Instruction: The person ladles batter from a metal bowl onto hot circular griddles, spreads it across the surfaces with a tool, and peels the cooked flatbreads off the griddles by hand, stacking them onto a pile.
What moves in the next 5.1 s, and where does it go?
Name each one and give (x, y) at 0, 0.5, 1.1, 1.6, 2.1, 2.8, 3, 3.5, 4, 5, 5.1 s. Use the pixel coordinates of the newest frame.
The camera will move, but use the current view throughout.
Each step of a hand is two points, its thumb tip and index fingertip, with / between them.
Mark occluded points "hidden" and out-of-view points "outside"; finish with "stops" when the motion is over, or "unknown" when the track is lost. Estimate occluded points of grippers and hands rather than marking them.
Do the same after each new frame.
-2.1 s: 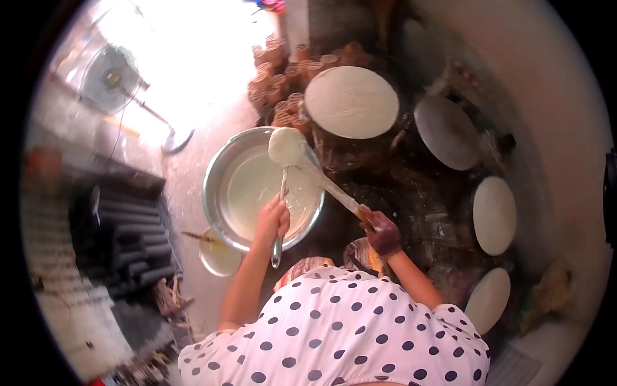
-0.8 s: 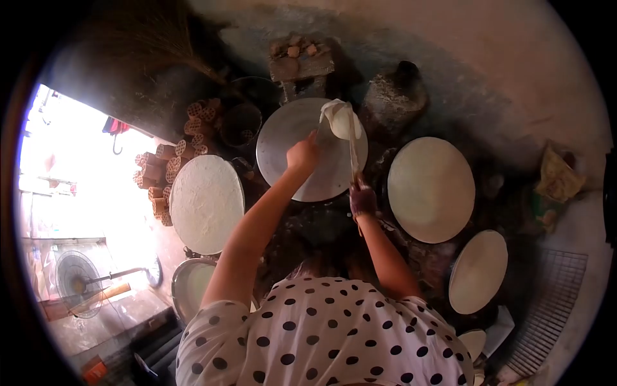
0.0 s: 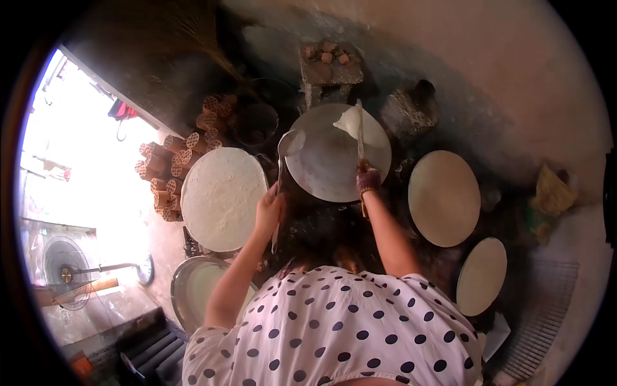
metal ladle: (281, 176) (271, 212) (284, 230) (289, 233) (288, 229) (281, 232) (285, 237) (288, 261) (280, 271) (252, 291) (259, 288)
long wooden-handled spreading spatula: (362, 150) (358, 141) (345, 141) (338, 143) (355, 136) (353, 138) (346, 157) (360, 158) (369, 161) (359, 205) (347, 212)
left hand: (281, 192)/(281, 181) (277, 236)/(278, 226) (293, 254)/(290, 241) (299, 258)/(296, 245) (298, 253)/(295, 241) (292, 253)/(290, 242) (295, 257)/(293, 246) (301, 279)/(296, 269) (289, 290)/(287, 278) (260, 312)/(261, 300) (267, 308)/(267, 296)
right hand: (361, 166)/(367, 162) (363, 162)/(366, 156) (363, 160)/(361, 152) (360, 157)/(358, 152) (369, 154)/(367, 146) (374, 153)/(371, 147) (372, 160)/(370, 155) (384, 156)/(377, 150) (377, 190)/(373, 194) (358, 222)/(357, 228) (346, 224)/(344, 228)

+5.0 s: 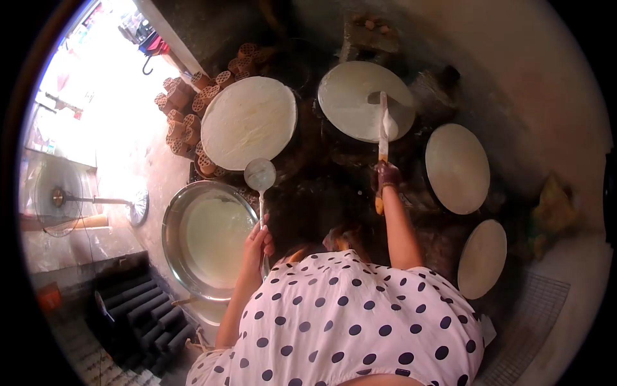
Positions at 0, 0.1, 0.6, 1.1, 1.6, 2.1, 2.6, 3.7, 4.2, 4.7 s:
metal ladle: (261, 204) (270, 200) (310, 173) (312, 171) (315, 168) (324, 167) (355, 115) (262, 231) (204, 229) (201, 242)
long wooden-handled spreading spatula: (383, 145) (370, 149) (401, 137) (410, 120) (387, 118) (388, 121) (405, 132) (376, 153) (291, 87) (296, 74)
left hand: (264, 228)/(267, 217) (273, 224)/(276, 213) (311, 196)/(313, 186) unknown
right hand: (379, 161)/(377, 167) (367, 160)/(365, 164) (401, 148)/(398, 153) (411, 125)/(408, 134) (400, 139)/(400, 135) (402, 144)/(398, 141) (411, 164)/(412, 154) (373, 184)/(379, 177) (305, 114)/(317, 122) (295, 95)/(302, 93)

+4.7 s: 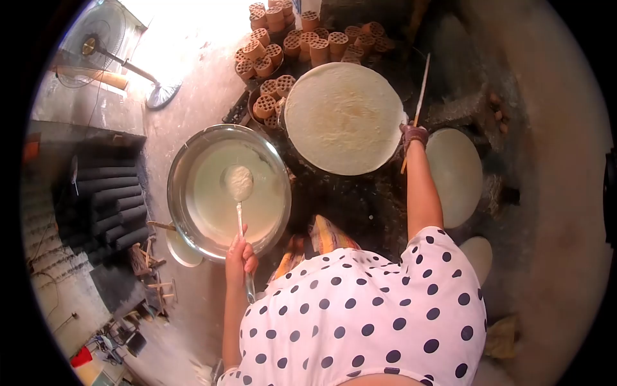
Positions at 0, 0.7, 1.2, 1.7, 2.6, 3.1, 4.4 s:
metal ladle: (240, 218) (208, 216) (288, 218) (357, 351) (327, 358) (230, 237) (214, 216)
long wooden-handled spreading spatula: (418, 108) (426, 97) (398, 296) (379, 342) (355, 385) (277, 282) (247, 233)
thin round flatbread: (343, 118) (352, 112) (376, 255) outside outside hidden hidden
left hand: (242, 240)/(247, 227) (212, 243)/(218, 225) (276, 227)/(289, 219) (346, 352)/(351, 350) (321, 359)/(328, 357) (229, 242)/(235, 239) (213, 230)/(220, 221)
right hand: (403, 125)/(409, 127) (411, 118)/(410, 130) (375, 293)/(371, 292) outside (337, 383)/(341, 385) (282, 297)/(282, 287) (260, 263)/(257, 247)

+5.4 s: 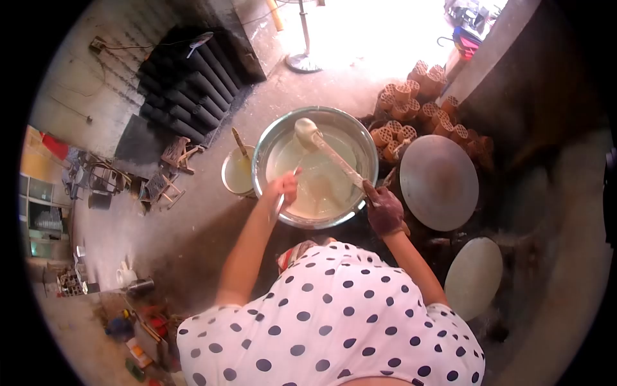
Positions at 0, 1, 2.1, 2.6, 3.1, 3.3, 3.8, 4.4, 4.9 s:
metal ladle: (296, 169) (464, 194) (344, 161) (276, 200) (284, 197) (282, 202) (282, 200) (282, 203) (283, 210)
long wooden-handled spreading spatula: (345, 167) (471, 234) (458, 217) (466, 205) (462, 195) (457, 183) (447, 178) (460, 186) (440, 188)
left hand: (293, 177)/(301, 172) (463, 198)/(463, 201) (338, 177)/(342, 175) (279, 202)/(281, 203) (285, 202)/(285, 204) (285, 205)/(285, 209) (281, 203)/(284, 204) (281, 206)/(285, 207) (285, 216)/(289, 215)
right hand: (369, 200)/(366, 187) (458, 263)/(468, 256) (445, 223)/(450, 224) (461, 217)/(459, 220) (460, 211)/(461, 208) (453, 199)/(453, 203) (447, 199)/(451, 196) (459, 204)/(464, 197) (449, 209)/(451, 198)

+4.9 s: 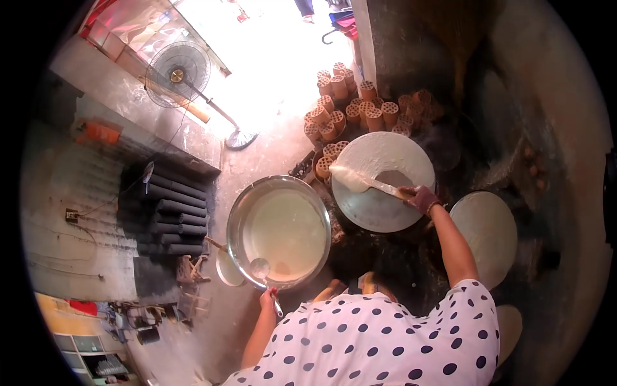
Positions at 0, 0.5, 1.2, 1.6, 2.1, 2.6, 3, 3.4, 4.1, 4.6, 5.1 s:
metal ladle: (267, 286) (272, 291) (271, 281) (260, 277) (243, 276) (253, 263) (281, 263) (298, 265) (296, 263) (307, 263) (336, 220)
long wooden-handled spreading spatula: (384, 187) (389, 175) (426, 215) (359, 234) (362, 238) (378, 245) (374, 243) (390, 238) (392, 212) (409, 213) (409, 230)
left hand: (271, 290)/(274, 288) (275, 296)/(279, 294) (273, 287)/(277, 285) (261, 284)/(266, 283) (244, 285)/(249, 283) (253, 273)/(259, 270) (280, 272)/(286, 269) (296, 275)/(302, 271) (294, 279)/(300, 271) (301, 282)/(307, 273) (335, 233)/(341, 229)
right hand: (406, 200)/(401, 189) (410, 191)/(406, 180) (429, 230)/(429, 218) (355, 243)/(353, 246) (361, 248)/(357, 253) (379, 258)/(377, 262) (382, 258)/(380, 260) (398, 257)/(396, 262) (397, 231)/(401, 223) (415, 231)/(418, 223) (420, 251)/(422, 242)

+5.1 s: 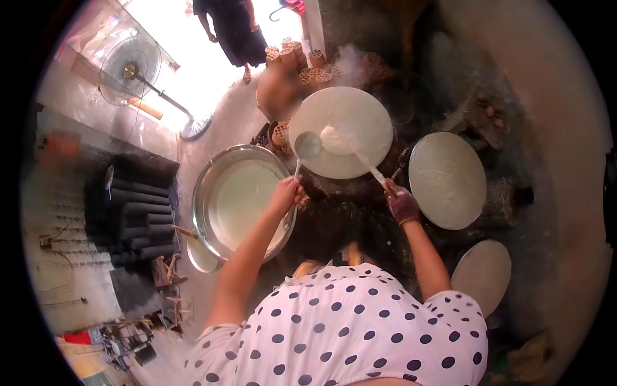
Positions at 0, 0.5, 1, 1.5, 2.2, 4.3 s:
metal ladle: (298, 169) (287, 165) (272, 201) (351, 306) outside outside
long wooden-handled spreading spatula: (373, 171) (371, 152) (345, 164) (372, 312) outside outside
left hand: (299, 181)/(305, 178) (288, 179)/(298, 173) (266, 212)/(276, 205) (329, 304)/(342, 303) outside outside
right hand: (389, 190)/(389, 181) (375, 180)/(376, 173) (344, 202)/(348, 191) (349, 329)/(356, 326) outside outside

